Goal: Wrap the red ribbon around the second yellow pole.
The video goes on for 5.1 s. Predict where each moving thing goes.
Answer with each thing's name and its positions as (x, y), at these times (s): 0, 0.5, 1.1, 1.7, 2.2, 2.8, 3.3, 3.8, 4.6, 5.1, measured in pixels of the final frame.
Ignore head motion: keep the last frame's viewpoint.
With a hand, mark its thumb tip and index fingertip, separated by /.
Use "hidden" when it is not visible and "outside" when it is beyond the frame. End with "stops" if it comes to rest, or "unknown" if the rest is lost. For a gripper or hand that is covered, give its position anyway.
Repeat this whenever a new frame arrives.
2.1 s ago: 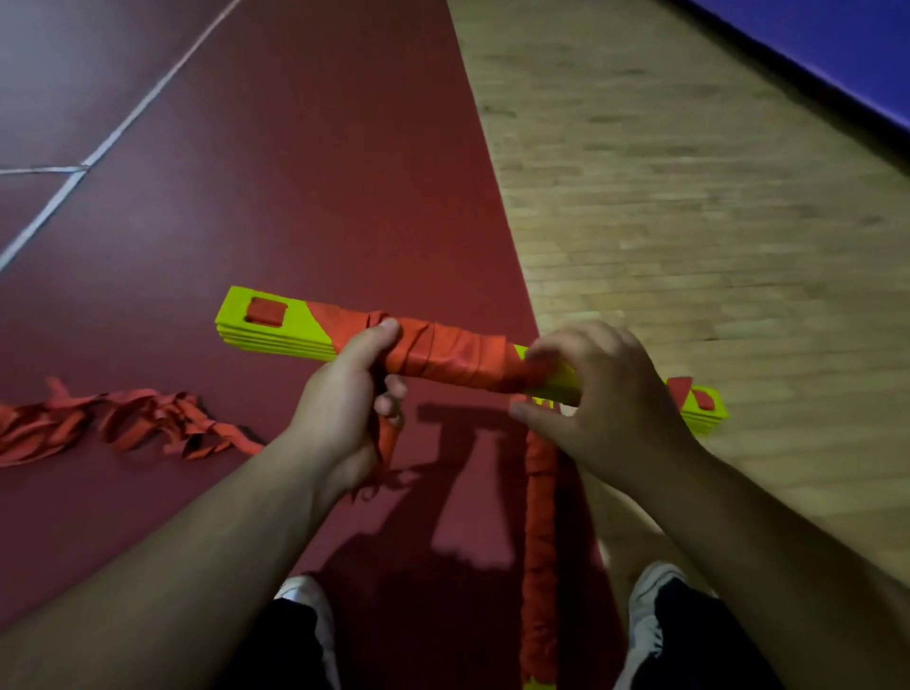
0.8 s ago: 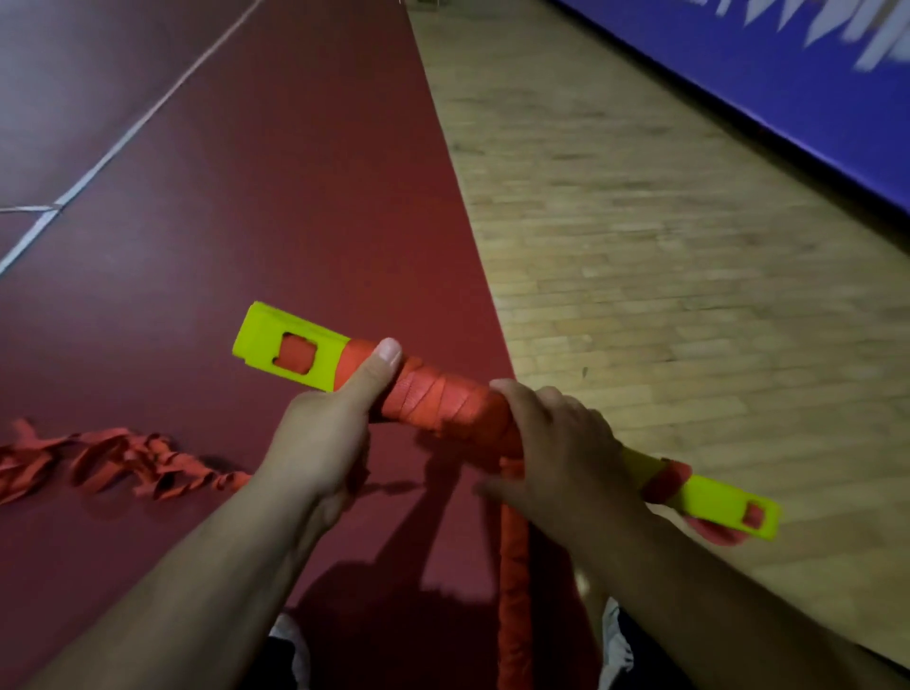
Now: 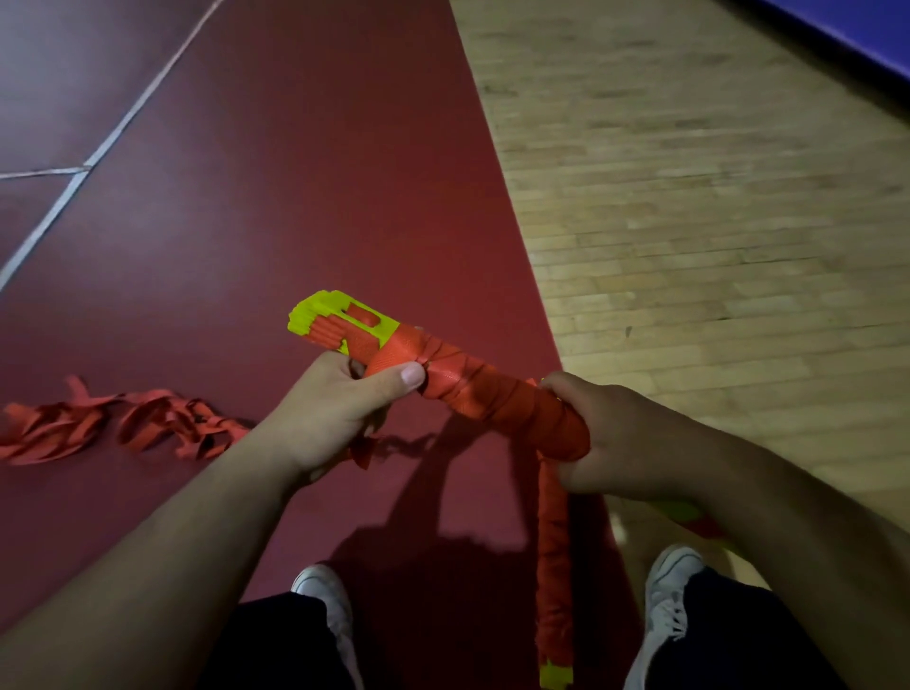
bundle of yellow slats (pole): (519, 410) (521, 420) (544, 427) (522, 427) (543, 447) (524, 407) (517, 429) (496, 410) (512, 405) (516, 435)
long red ribbon: (415, 370) (440, 365) (441, 370) (455, 363) (443, 394) (434, 332) (407, 367) (401, 333) (393, 345) (387, 365)
left hand: (431, 374)/(374, 428) (455, 337)/(435, 395) (456, 364)/(385, 412) (451, 331)/(443, 387) (468, 423)/(468, 358) (448, 307)/(424, 336) (427, 369)/(398, 394) (405, 305)/(373, 341) (388, 317)/(403, 385) (404, 389)/(433, 341)
right hand: (556, 474)/(535, 424) (484, 483)/(507, 391) (512, 460)/(524, 443) (508, 465)/(511, 389) (560, 509)/(535, 462) (495, 449)/(517, 366) (515, 470)/(518, 452) (469, 491)/(503, 360) (522, 451)/(517, 406) (525, 488)/(498, 445)

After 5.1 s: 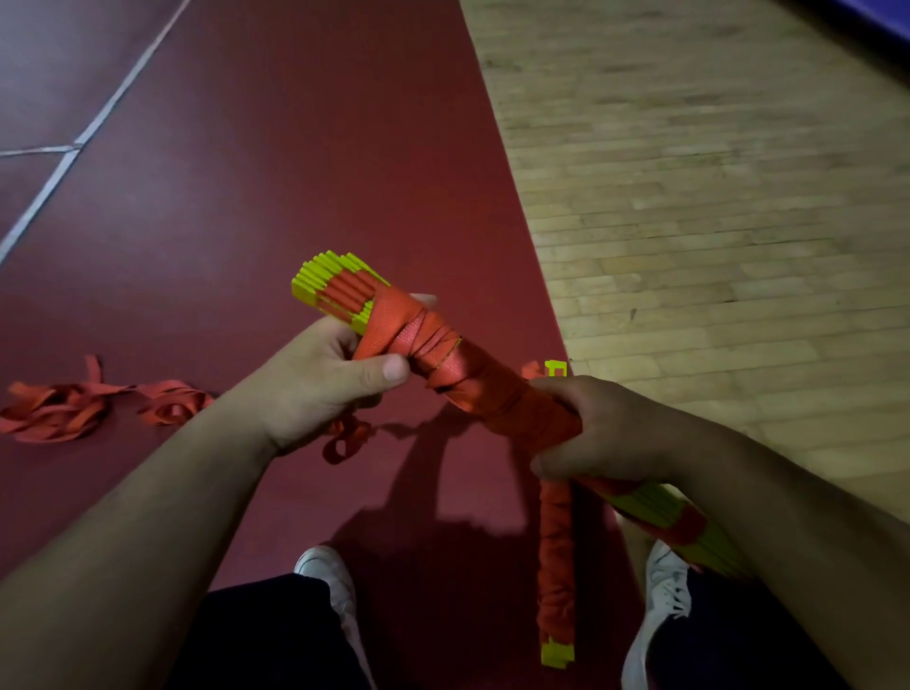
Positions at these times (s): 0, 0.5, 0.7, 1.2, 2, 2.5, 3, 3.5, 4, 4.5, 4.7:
bundle of yellow slats (pole): (526, 415) (523, 419) (523, 409) (508, 385) (481, 393) (502, 383) (496, 364) (505, 364) (504, 369) (484, 396) (481, 386)
long red ribbon: (391, 341) (402, 345) (404, 335) (372, 307) (347, 320) (358, 295) (347, 290) (361, 297) (366, 284) (366, 287) (377, 294)
left hand: (411, 365)/(439, 317) (411, 338)/(437, 358) (428, 308)/(411, 375) (375, 252)/(376, 312) (380, 331)/(430, 315) (372, 290)/(378, 327) (314, 250)/(357, 323) (377, 305)/(362, 309) (354, 262)/(368, 302) (355, 261)/(352, 332) (368, 269)/(359, 337)
right hand: (533, 470)/(505, 426) (557, 471)/(511, 434) (543, 451)/(512, 425) (501, 424)/(517, 370) (525, 479)/(508, 446) (528, 448)/(524, 430) (515, 441)/(511, 417) (515, 429)/(513, 409) (515, 435)/(507, 418) (506, 444)/(488, 446) (470, 454)/(486, 404)

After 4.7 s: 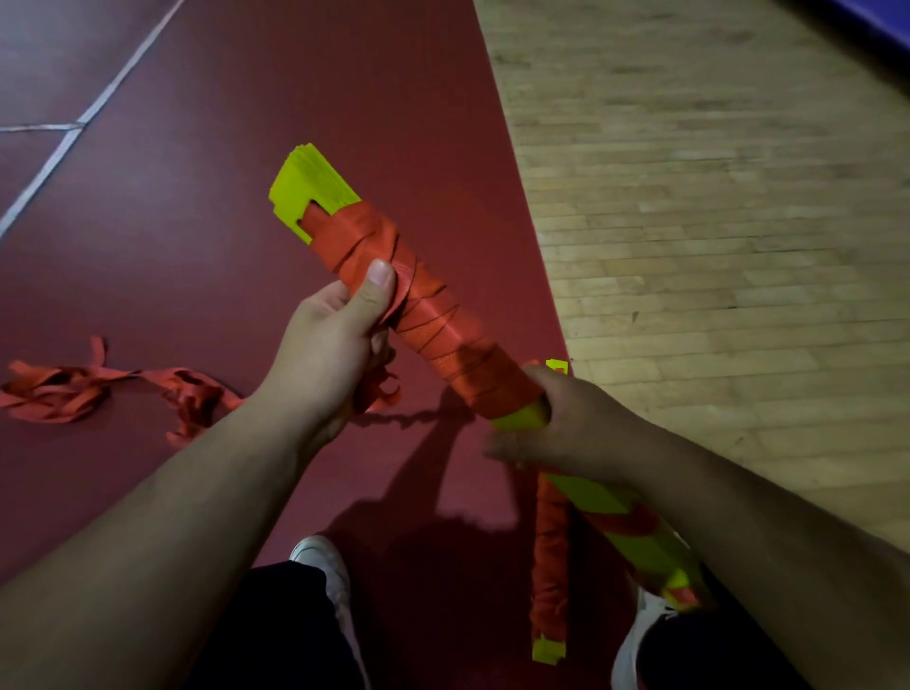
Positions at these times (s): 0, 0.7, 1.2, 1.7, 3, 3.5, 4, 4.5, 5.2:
bundle of yellow slats (pole): (491, 381) (499, 382) (484, 381) (490, 392) (495, 365) (508, 334) (514, 345) (514, 322) (496, 358)
long red ribbon: (391, 285) (397, 300) (386, 301) (381, 293) (407, 298) (408, 286) (415, 289) (426, 270) (420, 275)
left hand: (384, 259)/(370, 327) (391, 264)/(393, 338) (366, 261)/(382, 330) (401, 301)/(408, 326) (432, 301)/(408, 373) (419, 296)/(415, 325) (428, 311)/(413, 347) (407, 267)/(443, 338) (409, 267)/(444, 295)
right hand: (476, 448)/(492, 400) (514, 439)/(519, 392) (507, 460)/(493, 419) (510, 470)/(496, 430) (499, 417)/(514, 382) (505, 379)/(531, 349) (504, 385)/(528, 359) (503, 376)/(522, 354) (492, 416)/(497, 414)

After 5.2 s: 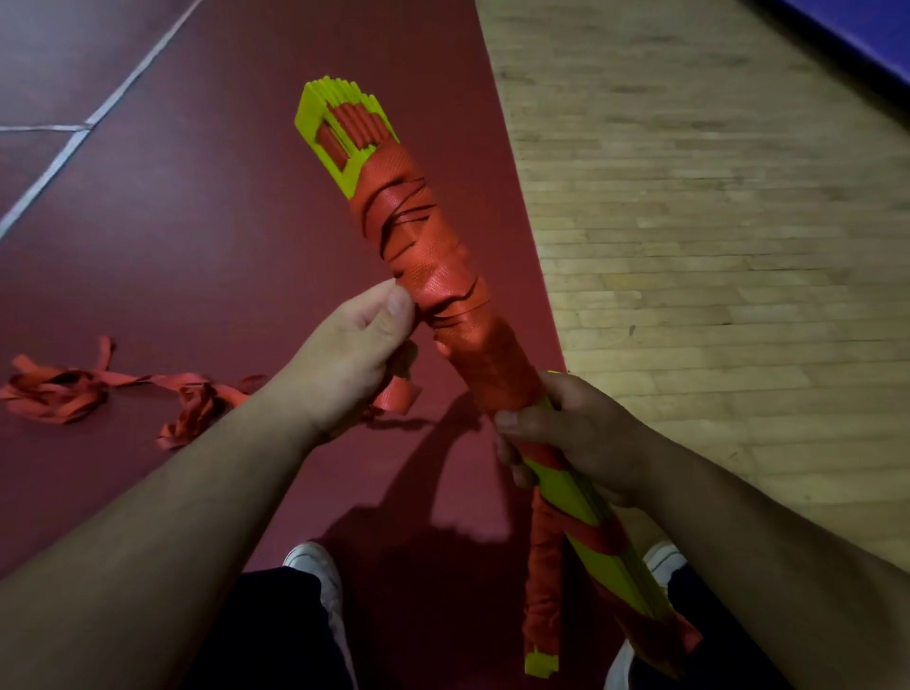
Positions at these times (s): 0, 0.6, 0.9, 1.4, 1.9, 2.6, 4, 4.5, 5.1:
bundle of yellow slats (pole): (498, 370) (474, 377) (470, 349) (472, 369) (470, 337) (477, 320) (534, 291) (522, 304) (513, 319)
long red ribbon: (427, 287) (403, 282) (382, 257) (380, 281) (389, 282) (405, 291) (437, 278) stops
left hand: (418, 281)/(448, 307) (416, 261)/(417, 321) (377, 250)/(408, 298) (391, 272)/(444, 329) (421, 269)/(440, 321) (424, 303)/(447, 349) (410, 297)/(424, 315) (435, 298)/(444, 305) (444, 306)/(442, 329)
right hand: (492, 426)/(497, 424) (459, 447)/(471, 414) (473, 434)/(488, 399) (520, 452)/(487, 436) (505, 423)/(521, 391) (496, 413)/(507, 380) (518, 384)/(536, 370) (512, 400)/(519, 370) (500, 403)/(513, 371)

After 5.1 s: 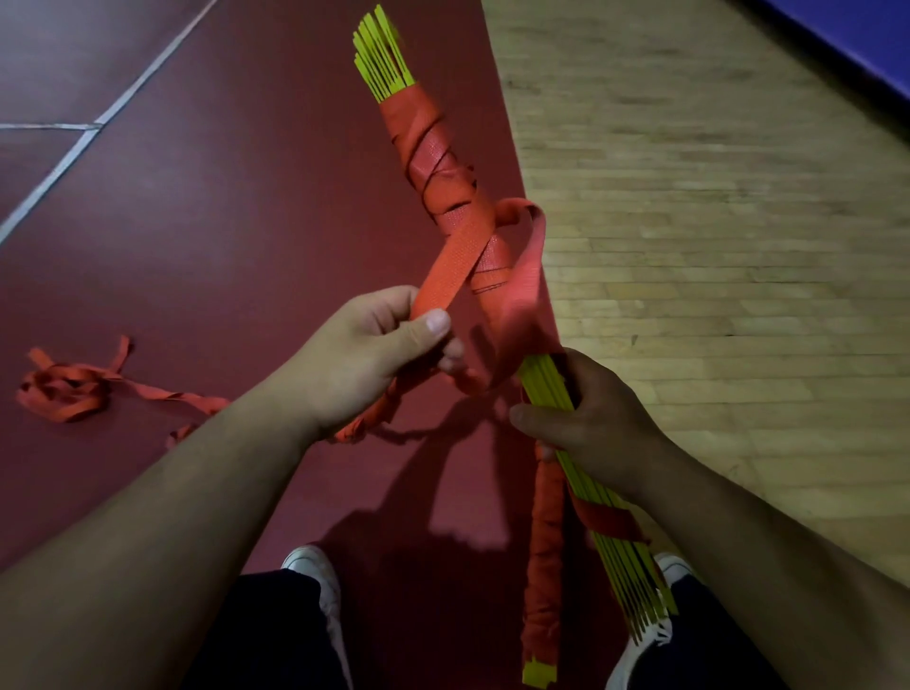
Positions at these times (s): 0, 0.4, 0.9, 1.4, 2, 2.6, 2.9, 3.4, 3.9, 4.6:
bundle of yellow slats (pole): (520, 327) (502, 317) (534, 315) (540, 326) (541, 338) (530, 338) (521, 324) (516, 331) (501, 381) (506, 338)
long red ribbon: (444, 285) (431, 307) (451, 291) (451, 300) (450, 286) (449, 271) (439, 264) (444, 283) (444, 292) (449, 303)
left hand: (453, 313)/(450, 335) (475, 390)/(456, 393) (450, 333)/(455, 335) (435, 339)/(446, 355) (426, 324)/(460, 287) (429, 275)/(425, 337) (425, 277)/(438, 289) (439, 297)/(456, 319) (458, 288)/(455, 326) (438, 304)/(469, 330)
right hand: (506, 410)/(520, 378) (514, 422)/(513, 365) (527, 403)/(543, 380) (526, 400)/(542, 378) (524, 407)/(542, 384) (518, 413)/(528, 400) (519, 416)/(511, 397) (522, 425)/(498, 405) (496, 402)/(481, 434) (511, 429)/(508, 390)

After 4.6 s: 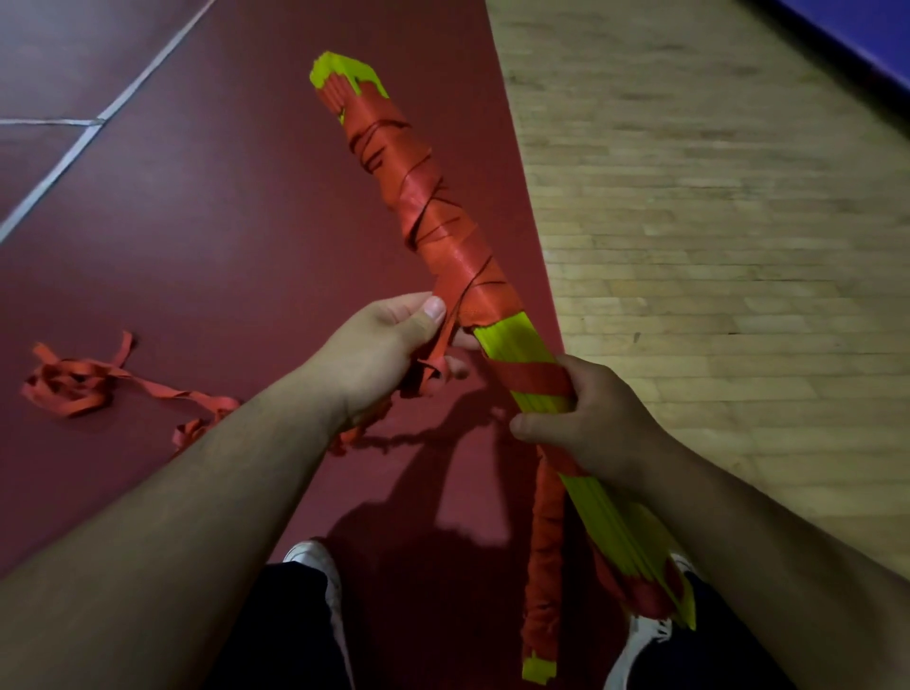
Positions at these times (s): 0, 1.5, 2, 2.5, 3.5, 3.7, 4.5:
bundle of yellow slats (pole): (508, 334) (511, 291) (525, 280) (533, 298) (525, 301) (525, 306) (484, 325)
long red ribbon: (451, 299) (453, 285) (479, 288) (471, 295) (456, 295) (453, 297) (444, 281)
left hand: (439, 299)/(471, 326) (451, 290)/(431, 333) (467, 326)/(448, 317) (460, 329)/(459, 338) (440, 322)/(444, 339) (448, 321)/(448, 339) (445, 286)/(447, 323)
right hand: (512, 426)/(510, 386) (527, 400)/(532, 385) (527, 390)/(531, 380) (532, 388)/(537, 379) (526, 391)/(531, 388) (524, 392)/(530, 389) (513, 417)/(488, 416)

